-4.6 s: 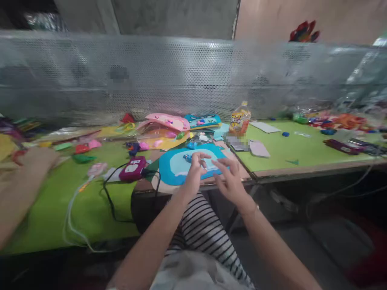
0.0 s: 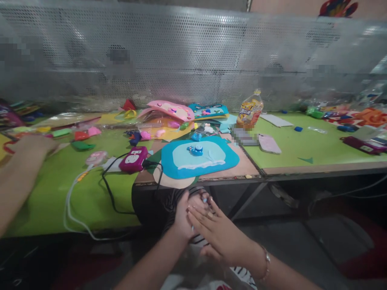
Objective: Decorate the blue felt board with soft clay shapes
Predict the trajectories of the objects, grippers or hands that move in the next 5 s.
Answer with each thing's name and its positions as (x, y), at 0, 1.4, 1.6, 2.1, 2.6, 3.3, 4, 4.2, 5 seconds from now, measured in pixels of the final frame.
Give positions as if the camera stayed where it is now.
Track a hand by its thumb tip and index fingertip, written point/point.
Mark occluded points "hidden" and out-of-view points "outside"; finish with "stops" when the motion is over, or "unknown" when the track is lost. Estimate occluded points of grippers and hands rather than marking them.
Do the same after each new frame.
small light blue clay ball: hidden (206, 203) (207, 204) (205, 207) (205, 208) (212, 223) hidden hidden hidden
thin light blue clay strip: hidden hidden hidden (221, 148) (215, 150) (217, 153) stops
right hand: (196, 256)/(187, 215) (196, 238)/(184, 226) (199, 233)/(190, 229) (219, 142)/(218, 143) (213, 144)/(213, 146) (218, 149)/(216, 148) (222, 153)/(217, 152) (222, 151)/(217, 151) (227, 156)/(217, 151)

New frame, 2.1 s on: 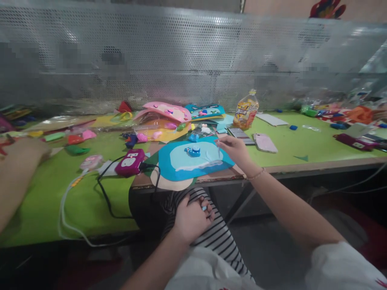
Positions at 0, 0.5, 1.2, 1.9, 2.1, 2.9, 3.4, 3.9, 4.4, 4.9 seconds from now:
small light blue clay ball: (204, 208) (204, 210) (211, 224) hidden hidden hidden hidden hidden hidden hidden
thin light blue clay strip: (218, 148) (212, 151) (215, 154) (215, 156) (216, 155) (216, 155) hidden hidden hidden hidden
left hand: (194, 194)/(200, 200) (193, 195)/(199, 201) (212, 204)/(215, 219) (215, 163)/(211, 156) (216, 165)/(211, 157) (220, 164)/(213, 152) stops
right hand: (216, 143)/(215, 144) (210, 144)/(210, 147) (216, 149)/(213, 149) (220, 153)/(215, 153) (220, 152)/(215, 152) (225, 157)/(215, 152) (222, 159)/(214, 154) (224, 157)/(218, 155) (223, 157)/(217, 153) (222, 156)/(215, 151)

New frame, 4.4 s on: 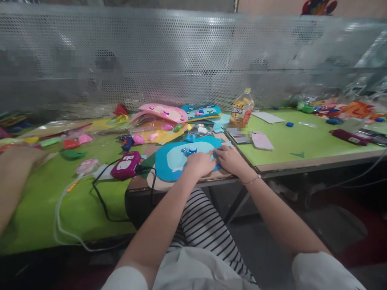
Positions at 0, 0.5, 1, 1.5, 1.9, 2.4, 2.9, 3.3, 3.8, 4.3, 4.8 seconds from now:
left hand: (213, 162)/(209, 155) (214, 162)/(209, 156) (212, 161)/(209, 156) (211, 161)/(208, 155) (211, 161)/(208, 155) (211, 163)/(208, 156) (211, 163)/(208, 156) (212, 163)/(209, 156) (212, 164)/(209, 158) (207, 166)/(206, 158) (206, 172)/(206, 162)
right hand: (219, 156)/(213, 153) (219, 156)/(211, 152) (217, 159)/(212, 156) (218, 156)/(211, 155) (218, 156)/(212, 156) (220, 160)/(221, 164) (216, 158)/(211, 154) (215, 160)/(211, 159) (216, 158)/(209, 150) (217, 158)/(209, 150) (214, 161)/(205, 154)

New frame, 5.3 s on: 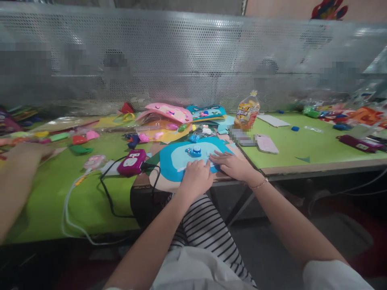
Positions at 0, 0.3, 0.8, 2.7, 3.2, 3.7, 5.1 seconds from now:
left hand: (210, 171)/(209, 162) (211, 172)/(208, 164) (212, 172)/(208, 165) (193, 219)/(188, 190) unknown
right hand: (221, 166)/(207, 158) (221, 167)/(206, 160) (222, 166)/(206, 163) (190, 233)/(188, 199) (190, 229)/(186, 197) (194, 229)/(190, 199) (174, 139)/(178, 143)

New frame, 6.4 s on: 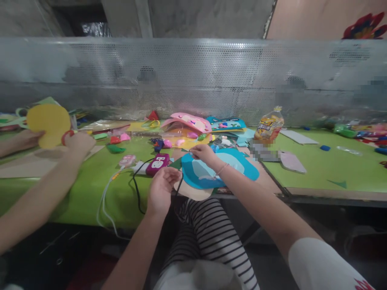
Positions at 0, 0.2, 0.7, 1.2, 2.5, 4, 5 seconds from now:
small light blue clay ball: (191, 152) (191, 155) (195, 159) (195, 158) stops
left hand: (166, 171)/(176, 174) (165, 174)/(174, 177) (171, 180)/(180, 186) (188, 153)/(188, 155) (196, 175)/(192, 163) (223, 177)/(224, 170) (227, 180)/(226, 174)
right hand: (188, 149)/(191, 154) (189, 155)/(190, 156) (191, 162)/(191, 157) (196, 160)/(190, 153) (236, 151)/(235, 147) (234, 170)/(224, 169) (234, 172)/(225, 171)

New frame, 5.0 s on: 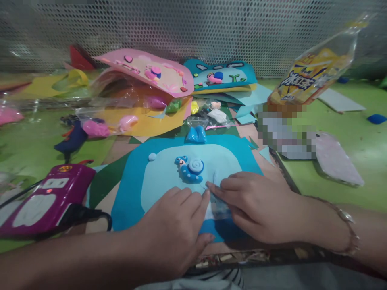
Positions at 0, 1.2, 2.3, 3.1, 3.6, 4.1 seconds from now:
thin pink sculpting tool: (218, 127) (218, 127) (218, 127) (218, 127) (221, 128) (240, 122)
left hand: (213, 233)/(212, 199) (211, 229)/(205, 192) (211, 225)/(209, 188) (212, 225)/(213, 189) stops
right hand: (230, 207)/(210, 194) (229, 212)/(210, 192) (228, 210)/(219, 201) (241, 147)/(228, 151) (237, 130)/(230, 125) (247, 132)/(246, 134)

